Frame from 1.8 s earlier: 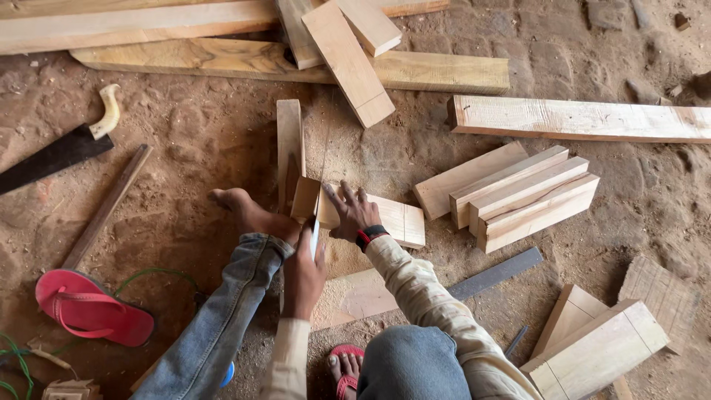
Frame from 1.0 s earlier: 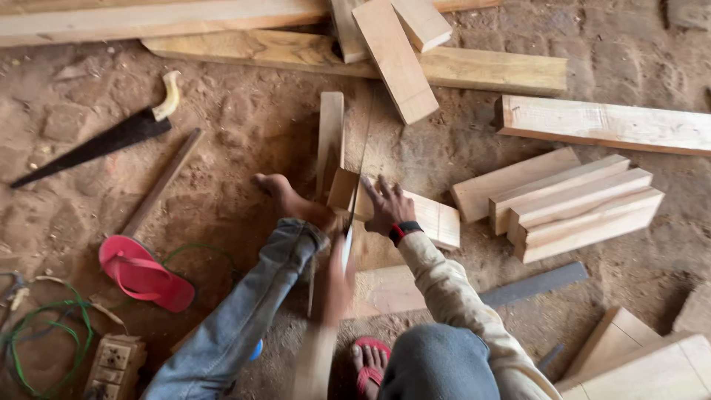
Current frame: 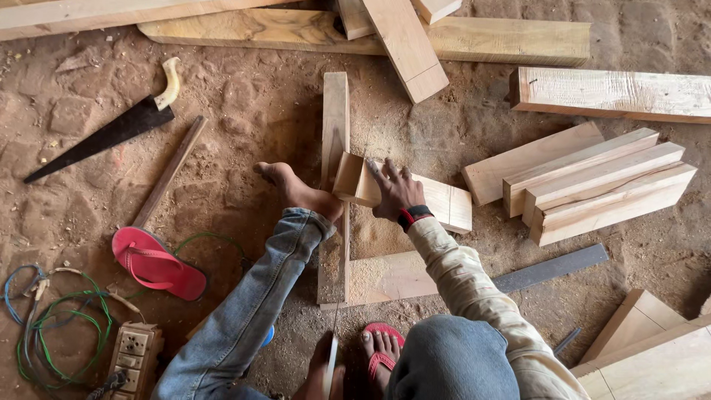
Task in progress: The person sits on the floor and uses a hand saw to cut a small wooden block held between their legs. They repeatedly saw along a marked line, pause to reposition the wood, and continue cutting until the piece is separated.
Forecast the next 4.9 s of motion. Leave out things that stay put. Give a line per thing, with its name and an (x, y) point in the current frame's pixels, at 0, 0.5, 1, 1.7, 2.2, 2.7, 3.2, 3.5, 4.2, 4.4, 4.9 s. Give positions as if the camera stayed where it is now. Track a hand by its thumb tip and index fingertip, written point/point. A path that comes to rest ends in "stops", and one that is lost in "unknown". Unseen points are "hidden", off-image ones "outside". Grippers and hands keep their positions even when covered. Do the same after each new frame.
hand saw with white handle: (342, 283) (352, 231) (369, 164) (366, 168) (346, 281) (346, 287) (355, 221) (368, 171) (371, 167) (343, 278) (369, 163)
left hand: (283, 152)/(268, 154) (312, 170)/(292, 164) (352, 196)/(326, 178) (361, 216)/(348, 193) (299, 163)/(283, 158) (295, 164)/(275, 163) (321, 183)/(298, 175) (354, 203)/(334, 183) (358, 214)/(340, 192) (314, 178)/(294, 166) (354, 206)/(336, 187)

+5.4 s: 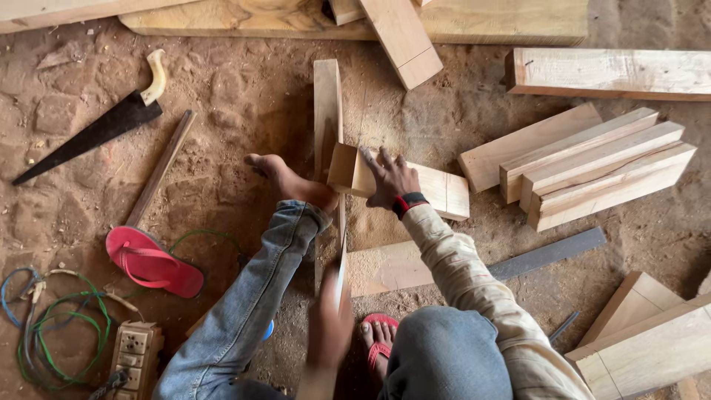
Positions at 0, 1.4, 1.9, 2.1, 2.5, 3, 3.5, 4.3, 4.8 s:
hand saw with white handle: (348, 209) (348, 226) (340, 279) (351, 218) (345, 241) (342, 277) (348, 235) (344, 268) (362, 153)
left hand: (320, 176)/(302, 164) (315, 170)/(299, 160) (303, 162)/(288, 153) (316, 175)/(302, 165) (312, 163)/(297, 152) (318, 196)/(305, 180) (332, 214)/(319, 194) (331, 172)/(273, 162) (363, 183)/(308, 162)

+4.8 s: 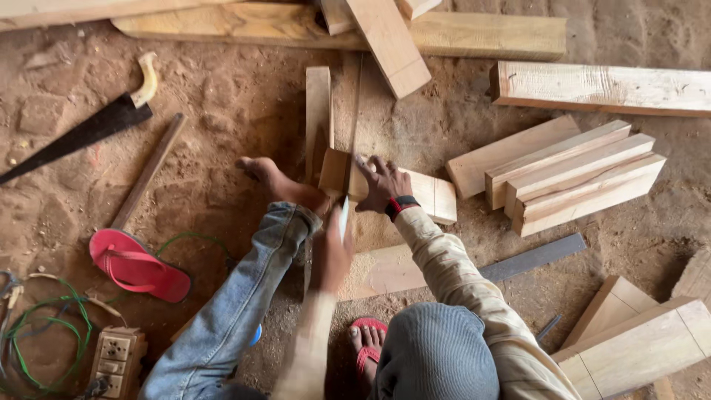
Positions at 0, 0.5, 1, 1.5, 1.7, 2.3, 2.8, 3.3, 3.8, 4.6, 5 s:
hand saw with white handle: (352, 158) (338, 233) (330, 284) (343, 188) (328, 292) (338, 239) (352, 155) (335, 260) (331, 278) (334, 285) (336, 272)
left hand: (352, 187)/(298, 166) (323, 177)/(275, 168) (303, 156)/(260, 151) (331, 193)/(290, 175) (297, 161)/(261, 154) (303, 172)/(269, 160) (327, 172)/(305, 161) (292, 158)/(260, 169) (292, 158)/(259, 164) (290, 149)/(262, 156) (292, 151)/(263, 154)

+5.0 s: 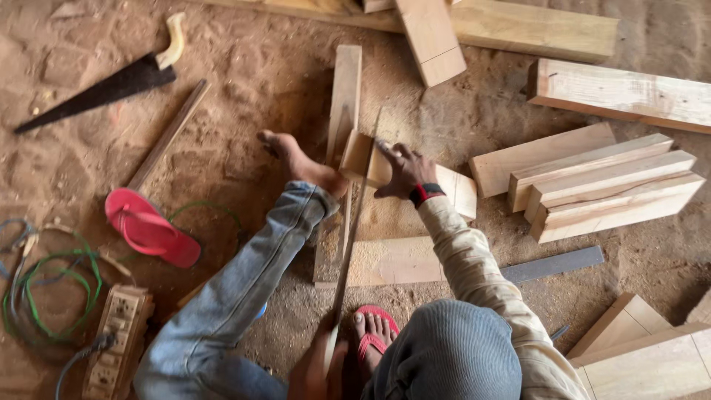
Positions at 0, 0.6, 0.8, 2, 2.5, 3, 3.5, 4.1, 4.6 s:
hand saw with white handle: (347, 258) (344, 267) (362, 198) (349, 251) (348, 248) (302, 210) (313, 208) (314, 222) (314, 221)
small marked wooden block: (409, 177) (409, 178) (409, 178) (410, 175) (411, 172) (408, 169) (411, 171) (417, 202) (417, 203)
left hand: (316, 129)/(284, 130) (315, 126)/(285, 125) (347, 169)/(316, 157) (317, 129)/(299, 125) (321, 121)/(302, 117) (293, 331)/(273, 309) (309, 330)/(293, 313) (310, 341)/(293, 323) (312, 341)/(295, 322)
right hand: (371, 201)/(376, 139) (375, 203)/(377, 143) (374, 200)/(378, 141) (378, 198)/(378, 139) (380, 197)/(383, 139) (386, 192)/(393, 136) (386, 194)/(403, 141) (388, 236)/(404, 202) (388, 237)/(404, 203)

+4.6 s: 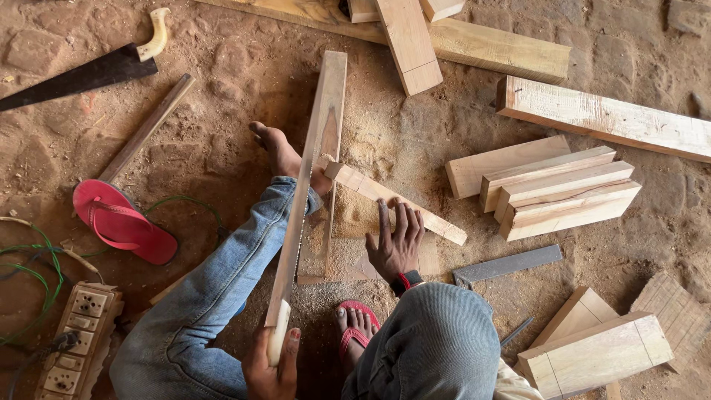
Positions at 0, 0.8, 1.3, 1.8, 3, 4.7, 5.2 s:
hand saw with white handle: (298, 217) (325, 239) (365, 145) (329, 238) (338, 221) (153, 175) (6, 201)
pointed hand saw with cream handle: (96, 71) (96, 71) (96, 71) (96, 71) (96, 71) (103, 109) (178, 139)
small marked wooden block: (396, 203) (389, 183) (390, 181) (389, 184) (390, 181) stops
hammer with long wooden handle: (140, 136) (140, 136) (140, 136) (140, 136) (140, 136) (155, 148) (205, 186)
left hand: (294, 334)/(277, 315) (308, 320)/(302, 294) (347, 199)/(340, 174) (310, 139)/(290, 123) (317, 147)/(298, 138) (204, 147)/(250, 110) (249, 132)/(239, 136)
right hand: (368, 235)/(384, 202) (367, 195)/(374, 142) (369, 198)/(373, 142) (365, 198)/(372, 146) (369, 196)/(372, 141) stops

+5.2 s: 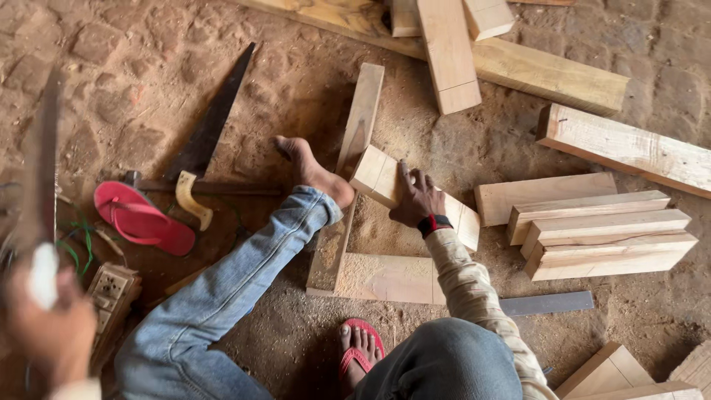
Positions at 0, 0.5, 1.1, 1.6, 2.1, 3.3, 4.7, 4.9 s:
hand saw with white handle: (42, 189) (133, 167) (147, 167) stops
pointed hand saw with cream handle: (204, 139) (204, 139) (204, 139) (189, 138) (271, 186) (368, 188) (371, 174) (379, 175)
small marked wooden block: (416, 198) (416, 200) (414, 205) (430, 182) (424, 179) (407, 200) stops
left hand: (275, 141)/(267, 142) (204, 179)/(175, 159) (211, 188)/(190, 188) (178, 173)/(158, 170) (267, 290)/(254, 270) (351, 246)/(348, 223) (362, 226)/(358, 210) (368, 232)/(364, 210)
right hand: (393, 216)/(404, 159) (393, 220)/(402, 163) (388, 222)/(400, 169) (409, 176)/(411, 170) (381, 202)/(398, 140) (374, 214)/(382, 160) stops

